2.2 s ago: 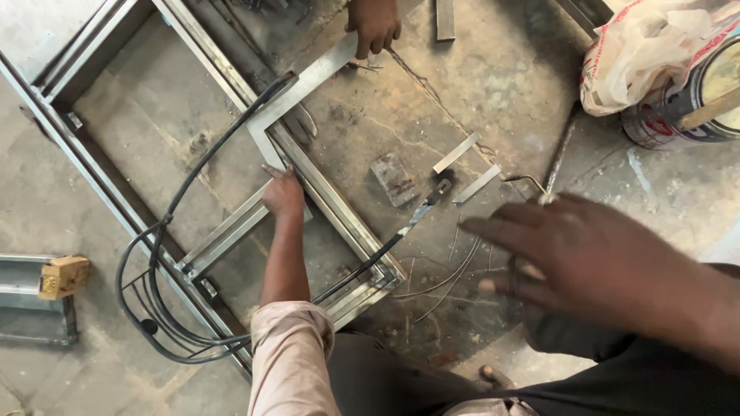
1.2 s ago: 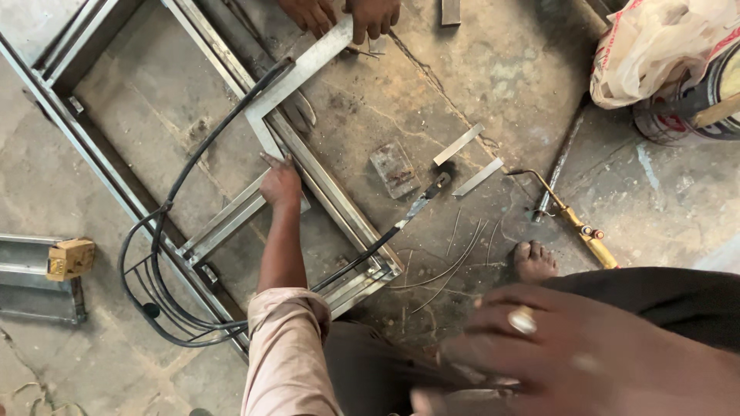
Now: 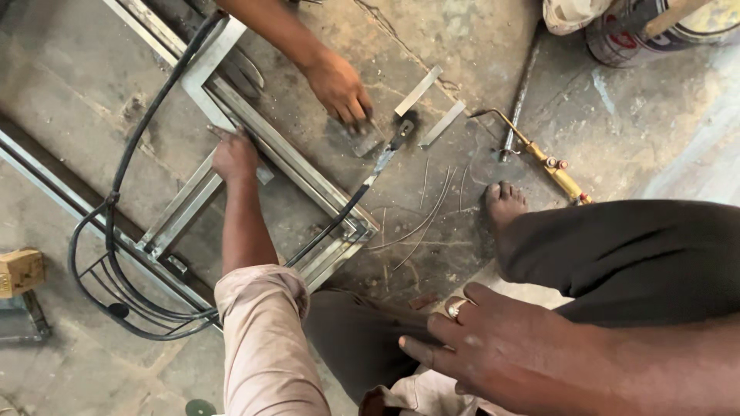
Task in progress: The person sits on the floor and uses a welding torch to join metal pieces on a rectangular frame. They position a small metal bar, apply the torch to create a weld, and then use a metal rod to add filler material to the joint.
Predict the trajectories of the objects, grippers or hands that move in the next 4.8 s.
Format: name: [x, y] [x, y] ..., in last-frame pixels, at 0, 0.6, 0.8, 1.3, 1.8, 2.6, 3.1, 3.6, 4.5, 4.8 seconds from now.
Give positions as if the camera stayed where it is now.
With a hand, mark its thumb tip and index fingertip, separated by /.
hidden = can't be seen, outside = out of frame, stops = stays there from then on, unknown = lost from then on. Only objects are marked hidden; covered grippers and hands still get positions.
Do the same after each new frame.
left hand: [242, 128]/[208, 129] [288, 246]/[271, 226] [327, 314]/[296, 310] [336, 317]/[309, 313] stops
right hand: [466, 375]/[410, 342] [474, 399]/[412, 371] [477, 415]/[411, 391] outside/[420, 392] outside/[426, 397] outside/[421, 392] outside/[418, 388] outside/[417, 377] [492, 406]/[417, 364] [488, 408]/[416, 362]

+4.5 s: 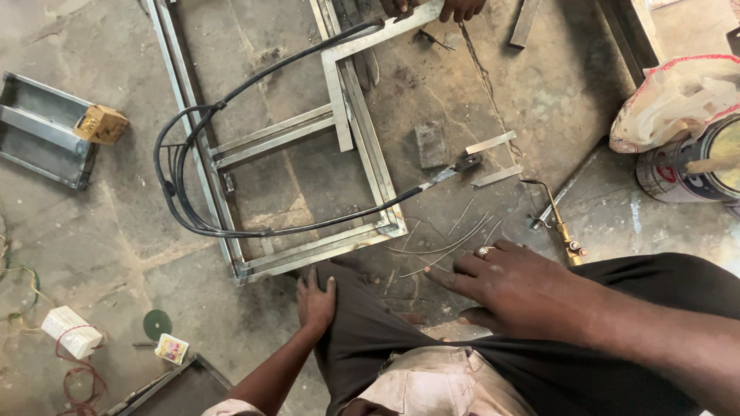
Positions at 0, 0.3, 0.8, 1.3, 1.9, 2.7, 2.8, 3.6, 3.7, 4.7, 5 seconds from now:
short flat steel strip: [490, 142] [490, 142] [490, 142] [490, 142] [524, 129] [511, 232] [512, 229] [519, 220] [518, 220] [477, 92] [438, 56]
left hand: [332, 279]/[310, 267] [332, 278]/[311, 267] [339, 277]/[318, 267] [336, 276]/[315, 267] [354, 278]/[346, 261] [497, 210]/[501, 221] [498, 207]/[502, 219] [517, 212]/[508, 214] [512, 210]/[510, 210] [350, 164]/[344, 168] [348, 176]/[314, 189]
right hand: [470, 321]/[425, 269] [468, 319]/[426, 265] [476, 311]/[430, 258] [553, 98]/[550, 87] [549, 142]/[557, 150] [516, 252]/[515, 256] [520, 254]/[514, 250] [539, 235]/[535, 250] [541, 233]/[537, 249] [518, 88]/[521, 96] [469, 48]/[471, 53]

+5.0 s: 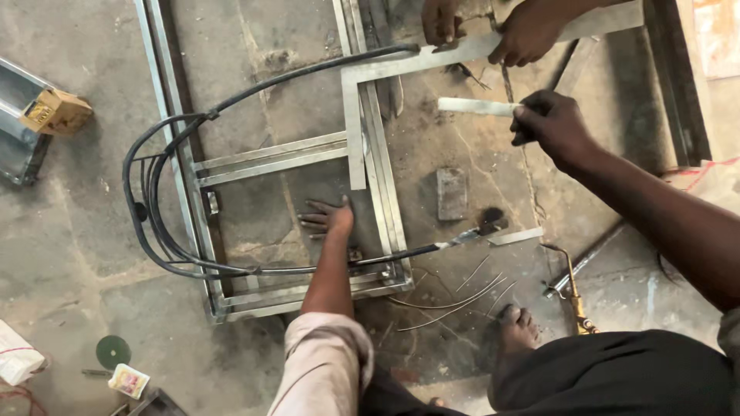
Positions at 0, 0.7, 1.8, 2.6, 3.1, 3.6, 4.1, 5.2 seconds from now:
short flat steel strip: [479, 107] [427, 88] [447, 87] [444, 84] stops
left hand: [344, 194]/[304, 201] [352, 205]/[312, 213] [367, 219]/[319, 227] [365, 221]/[318, 230] [363, 220]/[321, 232] [363, 219]/[318, 229] stops
right hand: [517, 106]/[517, 107] [460, 83]/[471, 100] [478, 83]/[475, 90] [479, 85]/[479, 76] [475, 89]/[481, 72] [476, 87]/[484, 75] [470, 78]/[469, 63] [473, 67]/[473, 66]

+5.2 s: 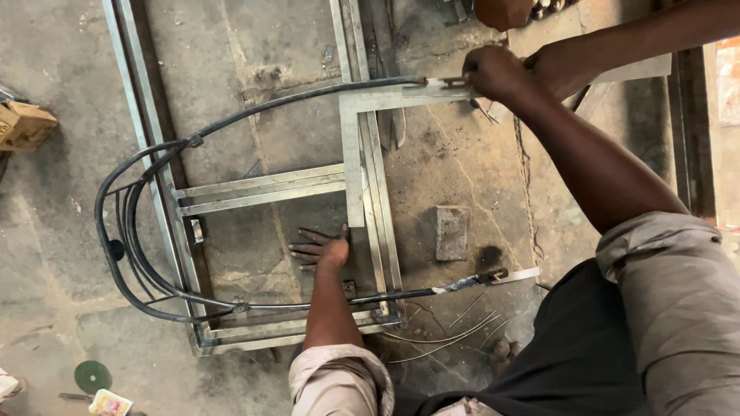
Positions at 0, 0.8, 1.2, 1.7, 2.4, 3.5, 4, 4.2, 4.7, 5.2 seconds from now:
short flat steel strip: [437, 90] [436, 93] [440, 94] [450, 120] [441, 193] [437, 198] [431, 197] [431, 196] [426, 199] [424, 197]
small dark slotted metal tab: [449, 82] [447, 89] [453, 91] [463, 126] [455, 198] [460, 205] [460, 205] [464, 205] [463, 208] [462, 202]
left hand: [346, 225]/[295, 233] [347, 225]/[297, 233] [346, 224]/[294, 230] [339, 212]/[287, 220] [427, 187]/[415, 177] [422, 186]/[412, 184] [418, 190]/[410, 189] stops
right hand: [467, 78]/[468, 77] [460, 100]/[453, 93] [464, 105]/[461, 96] [473, 139]/[479, 131] [459, 212]/[465, 202] [461, 209]/[452, 198] [457, 211]/[462, 199] [459, 211]/[462, 198] stops

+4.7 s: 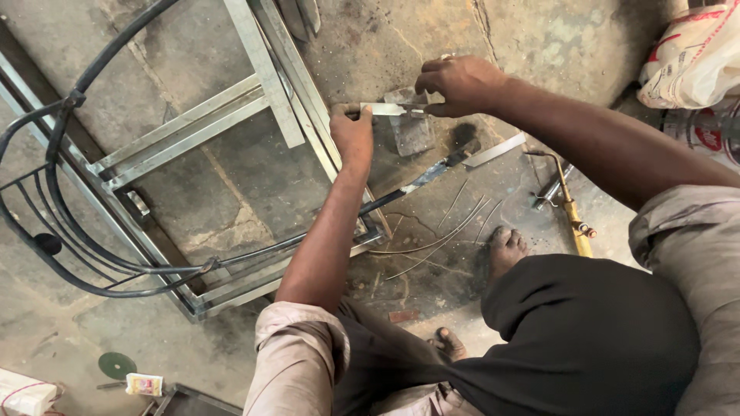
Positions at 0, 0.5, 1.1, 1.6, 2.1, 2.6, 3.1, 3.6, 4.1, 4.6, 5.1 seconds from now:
short flat steel strip: [382, 110] [379, 108] [379, 110] [379, 110] [377, 112] [378, 111] [376, 110] [375, 112] [374, 112] [399, 100] [399, 100]
small dark slotted metal tab: [416, 109] [416, 101] [415, 103] [414, 103] [413, 104] [413, 101] [414, 101] [414, 103] [413, 104] [424, 95] [424, 95]
brass gas welding torch: [572, 213] [572, 213] [572, 213] [572, 213] [572, 213] [572, 213] [572, 213] [572, 213] [572, 213] [572, 213] [587, 207]
left hand: [367, 105]/[360, 107] [365, 107]/[357, 107] [363, 107]/[355, 109] [361, 108]/[355, 112] [360, 109]/[354, 114] [360, 110]/[353, 113] [358, 108]/[353, 112] [357, 107]/[352, 112] [357, 108]/[353, 112] [353, 132]/[340, 126] [539, 225]/[558, 198]
right hand: [423, 109]/[421, 92] [419, 108]/[420, 94] [422, 106]/[425, 92] [420, 110]/[426, 94] [419, 109]/[425, 94] [422, 106]/[425, 90] [418, 108]/[423, 92] [418, 110]/[423, 94] [421, 114]/[425, 93] [531, 100]/[538, 98] [580, 240]/[600, 219]

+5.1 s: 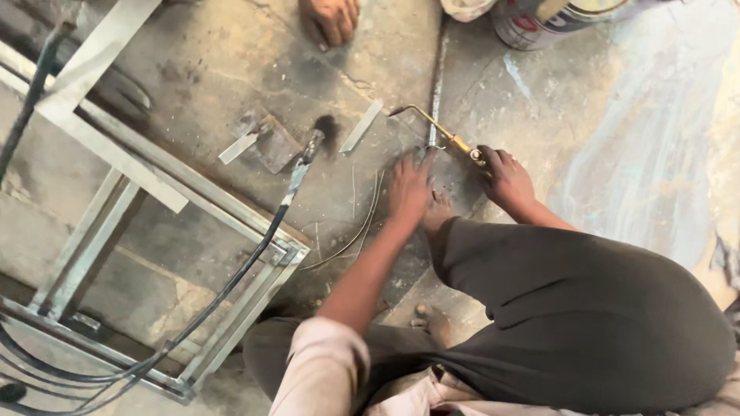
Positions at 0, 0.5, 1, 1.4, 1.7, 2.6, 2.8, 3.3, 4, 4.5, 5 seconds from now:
brass gas welding torch: [461, 144] [486, 111] [476, 106] [456, 118] [390, 163] [373, 154] [373, 156] [375, 156] [379, 158] [394, 159] [449, 144]
long steel pipe with sooty tip: [438, 87] [411, 118] [411, 123] [423, 121] [417, 113] stops
left hand: [431, 181]/[430, 151] [428, 196]/[427, 182] [443, 199]/[438, 183] [454, 196]/[452, 163] [422, 186]/[421, 157] [406, 185]/[406, 160] [403, 183]/[405, 160] [404, 184]/[405, 160] [409, 186]/[410, 165] [414, 196]/[422, 170] [418, 214]/[415, 202]
right hand: [475, 175]/[478, 149] [502, 134]/[511, 131] [489, 126]/[499, 124] [471, 144]/[481, 137] [426, 177]/[430, 164] [417, 176]/[423, 167] [414, 179]/[420, 171] [414, 178]/[418, 169] [423, 181]/[423, 170] [452, 160]/[429, 187] [507, 155]/[468, 182]

